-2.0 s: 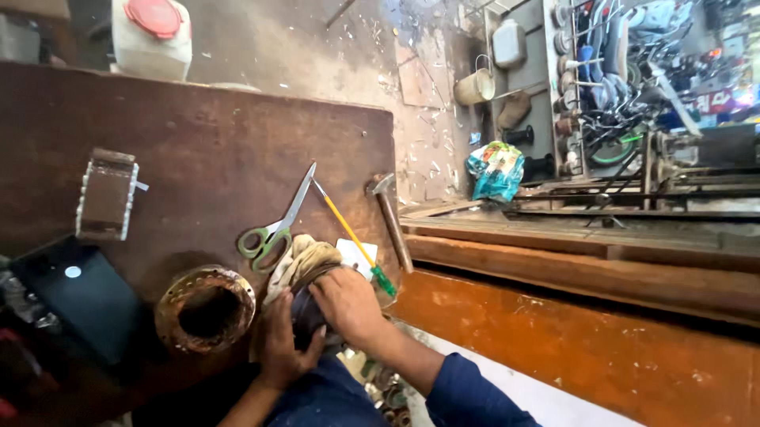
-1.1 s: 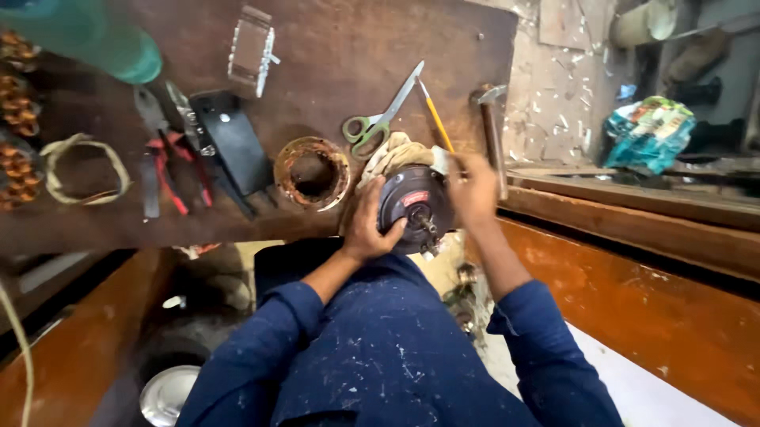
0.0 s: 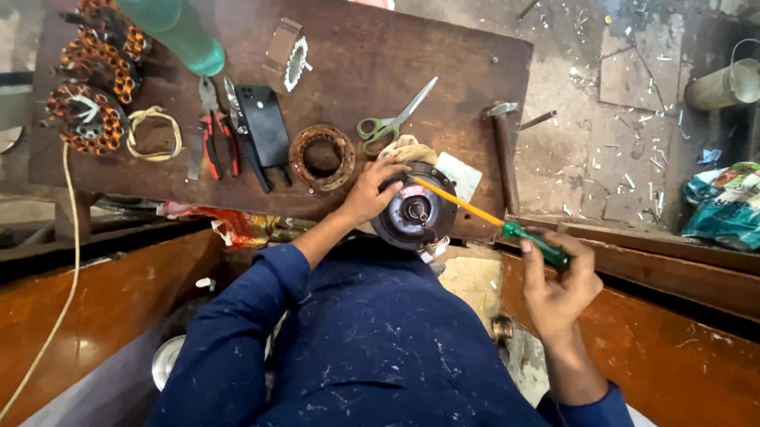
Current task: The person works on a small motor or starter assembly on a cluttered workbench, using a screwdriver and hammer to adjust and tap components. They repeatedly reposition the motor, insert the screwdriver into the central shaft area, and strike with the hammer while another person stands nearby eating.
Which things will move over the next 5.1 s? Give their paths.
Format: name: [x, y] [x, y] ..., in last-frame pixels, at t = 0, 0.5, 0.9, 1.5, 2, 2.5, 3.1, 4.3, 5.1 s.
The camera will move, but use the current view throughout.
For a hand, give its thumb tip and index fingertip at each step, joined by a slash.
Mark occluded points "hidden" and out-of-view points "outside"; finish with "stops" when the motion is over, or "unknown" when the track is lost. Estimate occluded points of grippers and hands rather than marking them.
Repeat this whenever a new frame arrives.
dark round motor housing: [414, 208] [413, 202] [411, 201] [406, 208] [404, 205] [402, 207] [397, 212] [391, 214] [391, 216]
yellow screwdriver with green handle: [489, 219] [484, 203] [474, 200] [455, 194] [445, 208] [446, 184] [422, 187] hidden hidden
left hand: [397, 187]/[404, 169] [397, 182]/[403, 164] [395, 166]/[394, 153] [392, 168]/[392, 156] [387, 167]/[386, 156] [385, 169]/[383, 160] [382, 175]/[380, 166] stops
right hand: [526, 242]/[549, 235] [529, 222]/[554, 213] [477, 220]/[511, 175] [435, 195]/[448, 148] [429, 199]/[434, 157] [437, 168]/[455, 115] [421, 173]/[427, 126] [405, 180]/[406, 140] [393, 189]/[377, 144]

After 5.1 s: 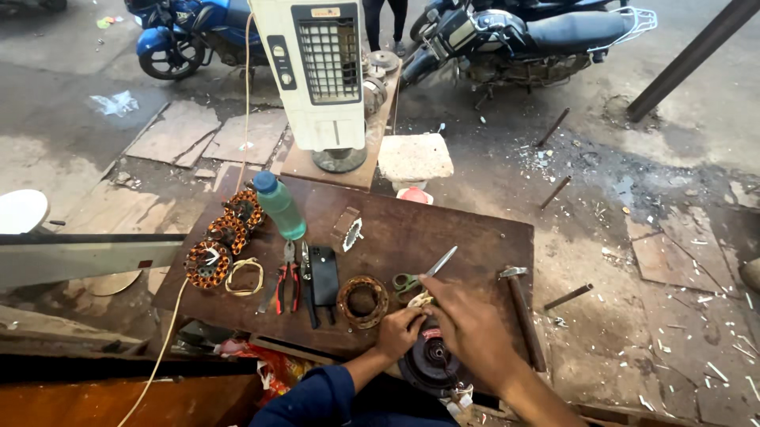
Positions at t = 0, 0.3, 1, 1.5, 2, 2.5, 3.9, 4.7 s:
dark round motor housing: [435, 357] [434, 359] [438, 360] [435, 345] [460, 362] [453, 354] [451, 346] [445, 346]
yellow screwdriver with green handle: hidden hidden [441, 316] [483, 295] [531, 350] [503, 318] [489, 323] [489, 323]
left hand: [424, 318]/[423, 311] [425, 320]/[425, 313] [426, 322]/[428, 315] [418, 308]/[417, 301] [438, 392]/[455, 323] [465, 387]/[422, 329] [446, 382]/[430, 311] [443, 379]/[429, 309]
right hand: [434, 311]/[425, 278] [432, 319]/[417, 283] [443, 320]/[430, 286] [499, 289]/[510, 267] [583, 406]/[590, 411] [504, 340]/[507, 333] [466, 330]/[462, 319] [462, 320]/[463, 320]

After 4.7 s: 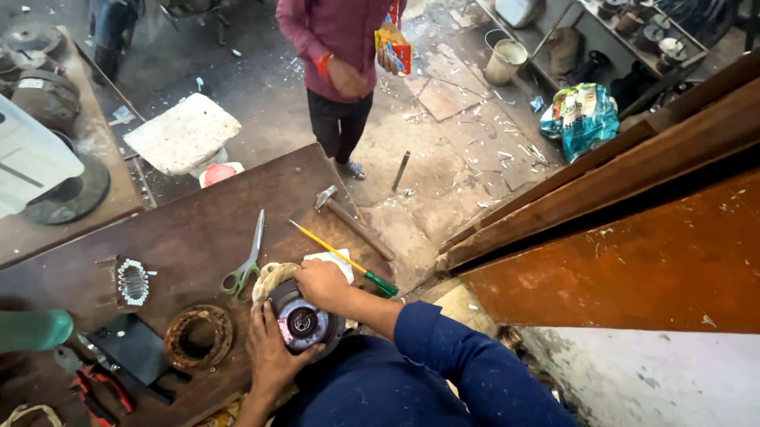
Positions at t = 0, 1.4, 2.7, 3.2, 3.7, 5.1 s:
dark round motor housing: [304, 318] [303, 321] [292, 307] [286, 315] [294, 321] [297, 322]
hammer with wooden handle: [354, 224] [354, 224] [354, 224] [354, 224] [354, 224] [323, 325]
left hand: [322, 346]/[264, 303] [320, 350]/[261, 307] [307, 337]/[265, 281] [304, 354]/[258, 286] [312, 353]/[264, 286] [318, 357]/[272, 290]
right hand: [302, 283]/[304, 281] [295, 293]/[301, 284] [292, 309]/[285, 269] [322, 240]/[313, 238] [365, 217]/[366, 207] [354, 343]/[337, 322]

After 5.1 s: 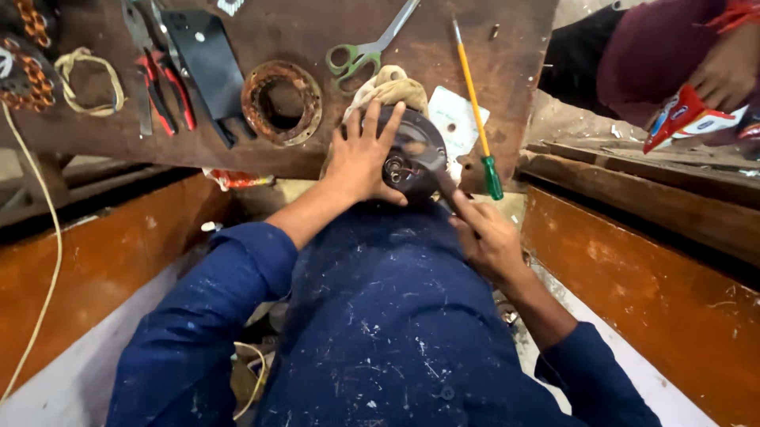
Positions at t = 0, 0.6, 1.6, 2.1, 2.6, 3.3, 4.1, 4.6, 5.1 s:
dark round motor housing: [401, 157] [400, 158] [408, 148] [416, 141] [407, 144] [413, 148] [405, 150] stops
yellow screwdriver with green handle: [477, 113] [477, 113] [477, 113] [477, 113] [477, 113] [477, 113] [477, 113] [490, 109] [554, 151]
hammer with wooden handle: [449, 190] [439, 204] [504, 88] stops
left hand: [399, 204]/[399, 103] [397, 207]/[399, 106] [405, 190]/[398, 80] [412, 183]/[408, 73] [410, 186]/[403, 75] [416, 187]/[407, 77] [421, 186]/[373, 104] [412, 171]/[380, 89] [407, 172]/[396, 97]
right hand: [454, 222]/[457, 193] [453, 226]/[446, 198] [447, 117]/[445, 102] [431, 96]/[436, 87] [422, 94]/[434, 89] [423, 97]/[434, 87] [489, 108]/[497, 94] [520, 156]/[531, 136] [579, 208]/[595, 195]

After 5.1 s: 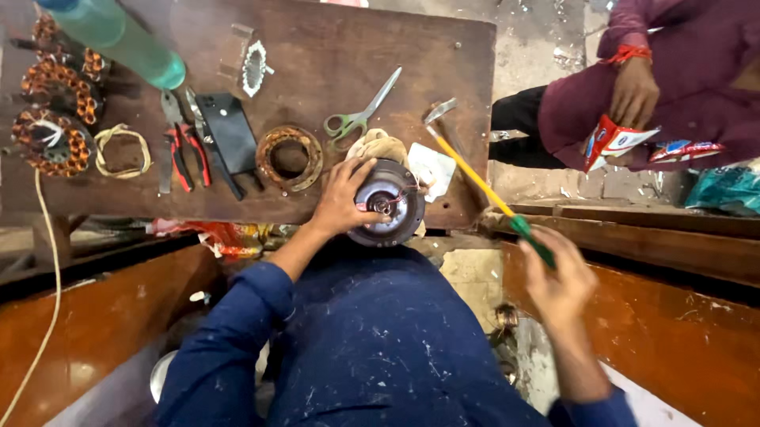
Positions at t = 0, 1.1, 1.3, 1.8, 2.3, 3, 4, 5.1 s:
dark round motor housing: [384, 203] [389, 206] [389, 205] [387, 208] hidden hidden [355, 225] [380, 196]
yellow screwdriver with green handle: [493, 197] [472, 225] [468, 226] [466, 229] [451, 206] [429, 174] hidden hidden
left hand: [385, 222]/[373, 161] [389, 222]/[374, 158] [389, 222]/[373, 158] [390, 221]/[375, 159] [391, 219]/[386, 167] [358, 201]/[362, 172] [343, 172]/[347, 154] [350, 153]/[354, 135]
right hand: [527, 244]/[538, 233] [481, 266]/[485, 254] [478, 267]/[481, 255] [472, 275]/[479, 261] [397, 222]/[382, 164] [353, 286]/[358, 146] [349, 279]/[336, 143] [340, 213]/[317, 172]

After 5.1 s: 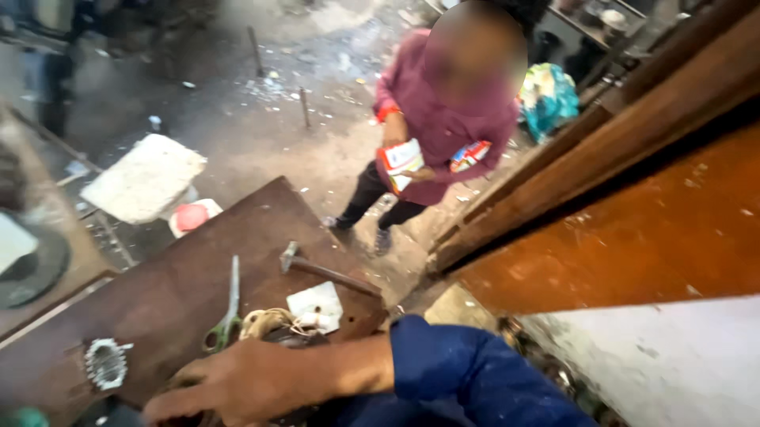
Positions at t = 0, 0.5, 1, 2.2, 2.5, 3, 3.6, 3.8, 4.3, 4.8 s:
yellow screwdriver with green handle: hidden hidden hidden [320, 247] [301, 269] [296, 284] [293, 274] stops
hammer with wooden handle: [330, 274] [330, 274] [330, 274] [330, 274] [330, 274] [308, 246] [307, 236] stops
left hand: [239, 334]/[233, 318] [270, 285]/[265, 270] [281, 269]/[274, 253] [269, 324]/[263, 322] [268, 343]/[250, 333] [264, 340]/[247, 329] [305, 372]/[257, 329] [316, 373]/[260, 329] [314, 366]/[255, 331] [318, 360]/[256, 327]

